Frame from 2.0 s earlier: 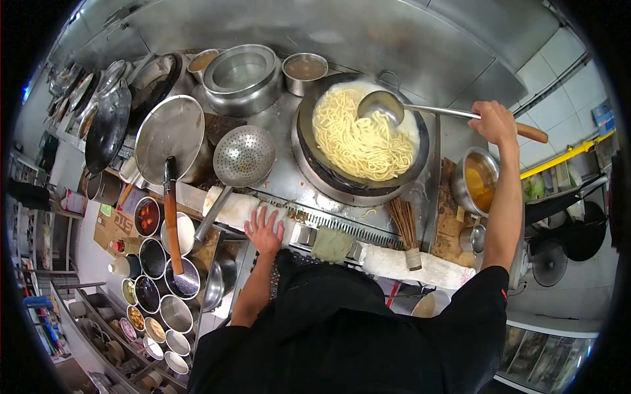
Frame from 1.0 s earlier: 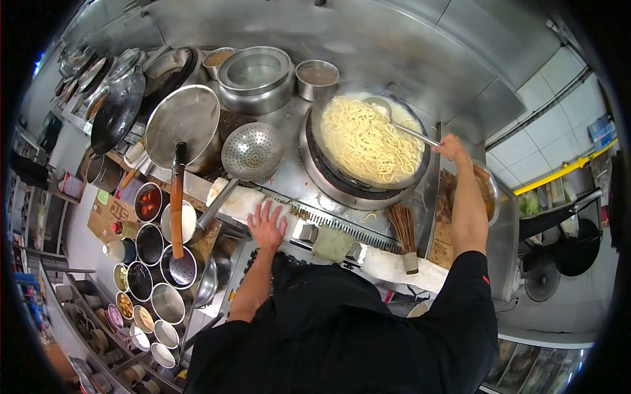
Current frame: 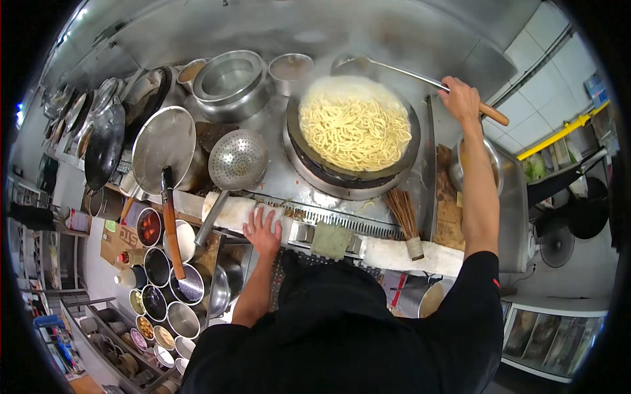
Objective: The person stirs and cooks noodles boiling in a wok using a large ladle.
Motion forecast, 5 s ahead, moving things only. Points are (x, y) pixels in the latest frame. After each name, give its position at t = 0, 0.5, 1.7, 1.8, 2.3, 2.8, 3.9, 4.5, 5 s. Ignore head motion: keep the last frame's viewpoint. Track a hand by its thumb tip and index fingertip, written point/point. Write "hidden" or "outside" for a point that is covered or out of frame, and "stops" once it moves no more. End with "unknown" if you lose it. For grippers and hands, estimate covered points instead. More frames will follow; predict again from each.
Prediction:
long steel ladle with wooden handle: (409, 73) (409, 114) (418, 72) (411, 67) (387, 106) (400, 107) (410, 126) (408, 137) (391, 143)
right hand: (441, 91)/(446, 85) (431, 128)/(437, 126) (460, 82)/(461, 73) (450, 79)/(452, 71) (412, 116)/(419, 113) (433, 118)/(441, 117) (426, 137)/(432, 137) (430, 167)/(438, 166) (391, 208)/(400, 197)

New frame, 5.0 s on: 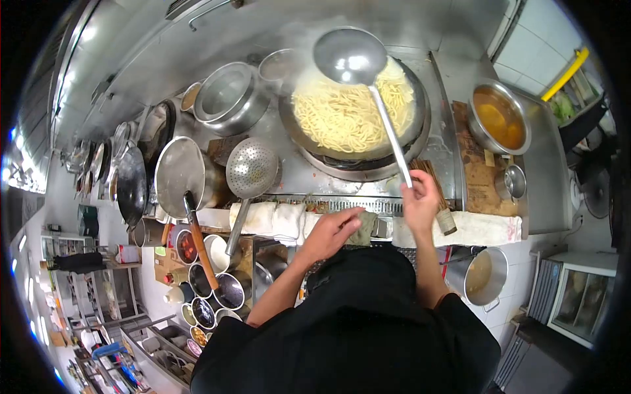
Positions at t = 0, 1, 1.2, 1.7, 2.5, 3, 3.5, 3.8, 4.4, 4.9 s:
long steel ladle with wooden handle: (385, 116) (284, 75) (285, 78) (281, 104) (286, 67) (312, 65) (292, 90) (275, 98) (278, 79) (315, 54)
pale yellow noodles: (350, 114) (350, 114) (355, 110) (357, 111) (364, 102) (364, 103) (367, 106) stops
left hand: (353, 219)/(355, 205) (269, 96)/(259, 92) (276, 89)/(266, 84) (267, 124)/(259, 121) (271, 89)/(260, 81) (297, 74)/(287, 68) (286, 99)/(263, 96) (268, 106)/(246, 109) (257, 100)/(235, 106) (303, 65)/(287, 64)
right hand: (402, 186)/(410, 172) (411, 221)/(410, 217) (420, 224)/(420, 221) (411, 220)/(410, 219) (409, 214)/(410, 214) stops

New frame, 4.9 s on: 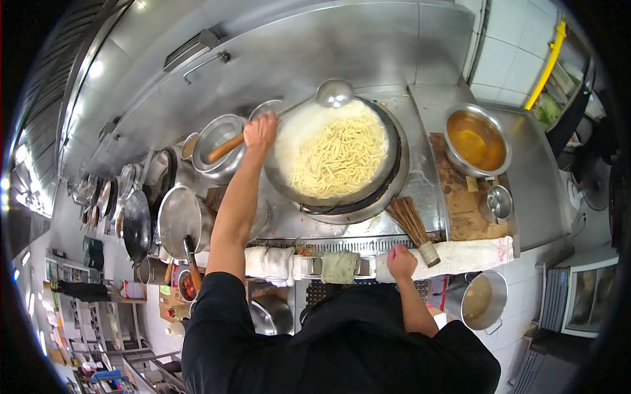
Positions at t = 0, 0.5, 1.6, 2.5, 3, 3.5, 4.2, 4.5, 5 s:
long steel ladle with wooden handle: (290, 108) (297, 134) (263, 114) (269, 143) (258, 126) (286, 111) (275, 144) (273, 150) (252, 147)
left hand: (280, 120)/(267, 120) (290, 137)/(273, 135) (251, 125)/(239, 129) (253, 154)/(240, 157) (240, 149)/(223, 153) (277, 119)/(264, 117) (268, 152)/(253, 153) (261, 161)/(245, 161) (236, 164)/(220, 167)

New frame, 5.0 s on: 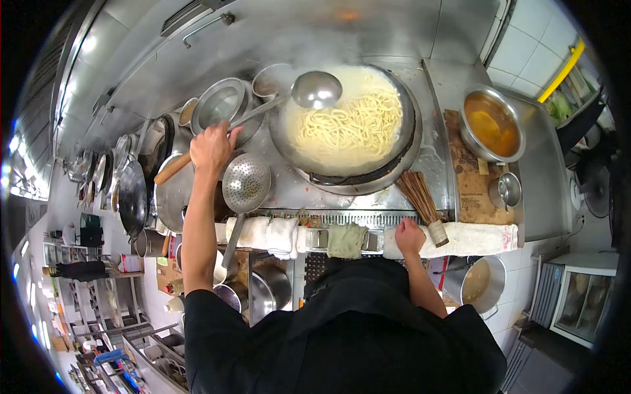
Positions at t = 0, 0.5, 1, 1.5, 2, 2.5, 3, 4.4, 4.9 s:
long steel ladle with wooden handle: (259, 110) (258, 119) (251, 130) (260, 111) (302, 66) (304, 105) (291, 115) (289, 110) (283, 112)
left hand: (242, 128)/(224, 132) (246, 125)/(228, 123) (240, 141)/(220, 142) (239, 130)/(219, 133) (287, 79)/(272, 78) (296, 107)/(278, 103) (277, 126)/(261, 128) (278, 115)/(260, 118) (259, 127)/(240, 127)

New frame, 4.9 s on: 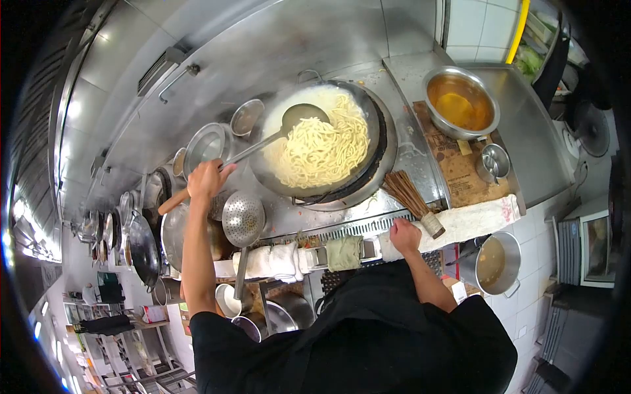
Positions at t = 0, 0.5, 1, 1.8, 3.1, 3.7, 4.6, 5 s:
long steel ladle with wooden handle: (254, 148) (265, 98) (279, 121) (248, 150) (245, 165) (242, 121) (255, 143) (251, 155)
left hand: (236, 166)/(220, 170) (252, 116)/(239, 119) (271, 127)/(252, 124) (232, 172)/(218, 176) (233, 183)/(224, 191) (232, 142)/(219, 150) (243, 152)/(229, 157) (234, 168)/(218, 175)

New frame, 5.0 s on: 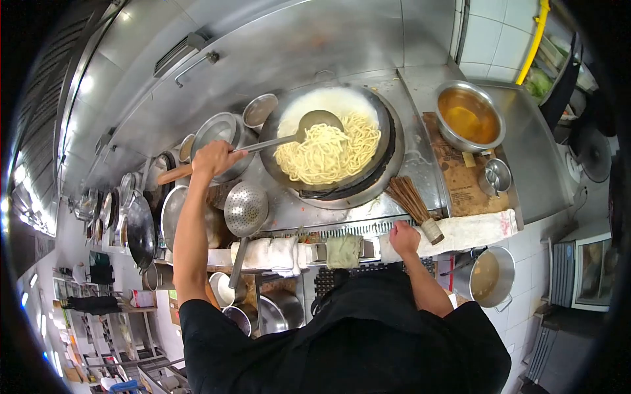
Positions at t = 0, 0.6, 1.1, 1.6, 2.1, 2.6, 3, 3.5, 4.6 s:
long steel ladle with wooden handle: (264, 144) (277, 156) (278, 148) (269, 105) (274, 129) (260, 151) (256, 155) (270, 107) (275, 129)
pale yellow noodles: (329, 150) (337, 149) (332, 148) (326, 140) (330, 139) (331, 142) (331, 143) (332, 134) (335, 146)
left hand: (246, 154)/(229, 160) (262, 165)/(243, 168) (263, 159)/(243, 164) (256, 120)/(240, 125) (265, 130)/(250, 131) (254, 156)/(236, 169) (242, 170)/(225, 176) (257, 122)/(243, 129) (257, 139)/(242, 141)

